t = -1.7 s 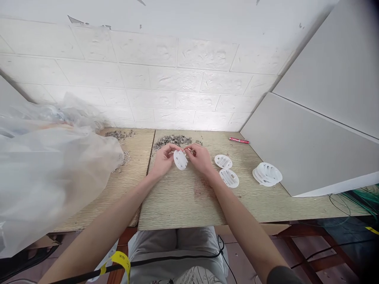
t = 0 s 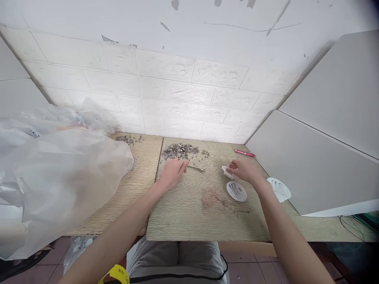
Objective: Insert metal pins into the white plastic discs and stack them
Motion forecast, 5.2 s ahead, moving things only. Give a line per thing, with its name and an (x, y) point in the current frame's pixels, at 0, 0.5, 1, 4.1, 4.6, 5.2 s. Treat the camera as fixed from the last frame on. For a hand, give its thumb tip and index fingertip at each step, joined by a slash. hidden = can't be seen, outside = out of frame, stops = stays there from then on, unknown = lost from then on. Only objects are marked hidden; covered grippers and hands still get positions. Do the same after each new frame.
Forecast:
white slotted plastic disc: (238, 163) (251, 169) stops
white slotted plastic disc: (228, 171) (197, 165) (193, 173) (136, 153) (142, 151) (150, 150)
left hand: (188, 161)/(185, 174) (188, 157)/(188, 162) (194, 164)/(189, 171) (131, 147)/(127, 155) (136, 147)/(134, 153) (144, 145)/(142, 150)
right hand: (229, 168)/(232, 170) (198, 157)/(199, 157) (197, 154)/(197, 153) (199, 158)/(195, 159) stops

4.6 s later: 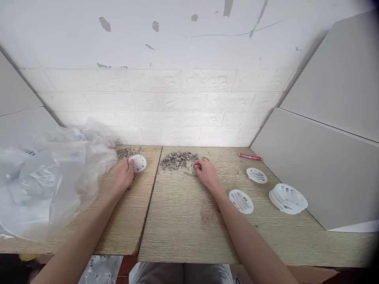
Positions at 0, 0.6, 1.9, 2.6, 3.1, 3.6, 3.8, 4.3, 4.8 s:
white slotted plastic disc: (138, 163) (146, 161) (184, 170) (186, 175) (186, 176) (186, 175) (186, 177) (186, 180) (185, 180)
left hand: (132, 160)/(131, 166) (141, 157)/(140, 162) (184, 161)/(183, 168) (188, 170)/(189, 169) (187, 169)/(189, 169) (185, 167)/(188, 169) (186, 168)/(188, 170) (187, 170)/(187, 174) (188, 171)/(187, 173)
right hand: (197, 166)/(194, 167) (197, 166)/(193, 167) (199, 159)/(195, 161) (192, 165)/(187, 164) (191, 168)/(188, 167) (192, 168)/(189, 168) (190, 169)/(190, 170) (188, 172)/(187, 173) (188, 172)/(187, 173)

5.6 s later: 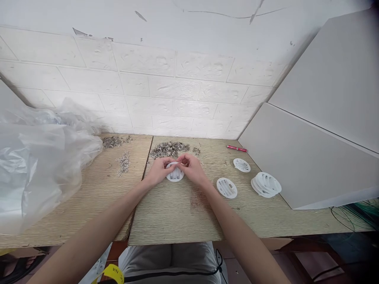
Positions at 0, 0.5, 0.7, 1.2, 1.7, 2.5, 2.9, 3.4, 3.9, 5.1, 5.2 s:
white slotted plastic disc: (175, 172) (179, 161) (176, 159) (173, 161) (173, 162) (177, 168) (174, 164) stops
left hand: (180, 166)/(178, 166) (176, 160)/(179, 154) (171, 152)/(177, 153) (172, 152)/(175, 157) (173, 152)/(175, 158) (180, 160)/(180, 161) (176, 156)/(177, 159) (174, 154)/(176, 159) (175, 155)/(178, 160) (173, 157)/(176, 154) (174, 158)/(176, 154)
right hand: (178, 164)/(177, 163) (183, 155)/(181, 155) (187, 151)/(181, 157) (180, 162)/(177, 162) (180, 163)/(176, 165) (180, 165)/(179, 173) (180, 164)/(177, 169) (181, 162)/(179, 164) (180, 163)/(178, 164) (181, 160)/(180, 160) (180, 160)/(179, 159)

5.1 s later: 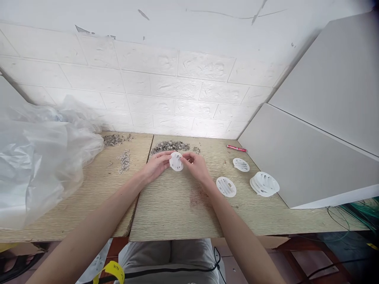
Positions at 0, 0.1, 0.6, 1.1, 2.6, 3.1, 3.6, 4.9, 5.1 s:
white slotted plastic disc: (176, 162) (175, 163) (168, 160) (167, 160) (168, 160) (168, 161) (168, 161) (174, 159) (174, 159)
left hand: (174, 155)/(177, 153) (175, 156)/(177, 153) (172, 154)/(170, 154) (171, 153)/(169, 153) (172, 154)/(170, 154) (172, 155)/(171, 154) (171, 155)/(171, 154) (175, 159)/(172, 161) (175, 159)/(173, 162)
right hand: (181, 158)/(180, 158) (181, 158)/(180, 158) (186, 155)/(185, 158) (186, 161)/(185, 162) (186, 162)/(184, 165) (186, 162)/(185, 166) (184, 163)/(184, 166) (177, 158)/(177, 157) (178, 158)/(177, 158)

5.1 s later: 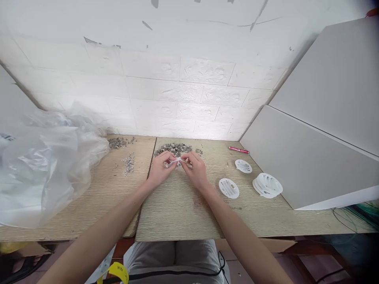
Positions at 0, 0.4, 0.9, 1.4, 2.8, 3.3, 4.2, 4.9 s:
white slotted plastic disc: (177, 161) (177, 173) (177, 177) (177, 180) (175, 169) (176, 167) (176, 160) (176, 162)
left hand: (179, 161)/(176, 163) (177, 166)/(176, 165) (180, 173)/(180, 173) (180, 175)/(177, 176) (181, 161)/(176, 160) (180, 159)/(176, 159) (172, 154)/(172, 155) (176, 161)/(174, 156)
right hand: (181, 160)/(180, 160) (180, 164)/(181, 167) (179, 172)/(185, 178) (180, 176)/(184, 180) (178, 161)/(179, 165) (180, 160)/(180, 162) (175, 163)/(181, 151) (176, 163)/(179, 155)

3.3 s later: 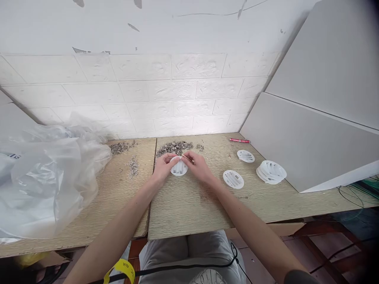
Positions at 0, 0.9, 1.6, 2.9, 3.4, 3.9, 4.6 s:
left hand: (182, 157)/(178, 157) (174, 153)/(173, 154) (178, 159)/(176, 155) (135, 158)/(135, 160) (136, 157)/(137, 154) (164, 153)/(161, 151) (180, 161)/(176, 156)
right hand: (182, 158)/(182, 160) (178, 162)/(182, 149) (179, 161)/(181, 153) (184, 163)/(184, 164) (183, 164)/(183, 164) (184, 162)/(185, 163) (177, 163)/(176, 163)

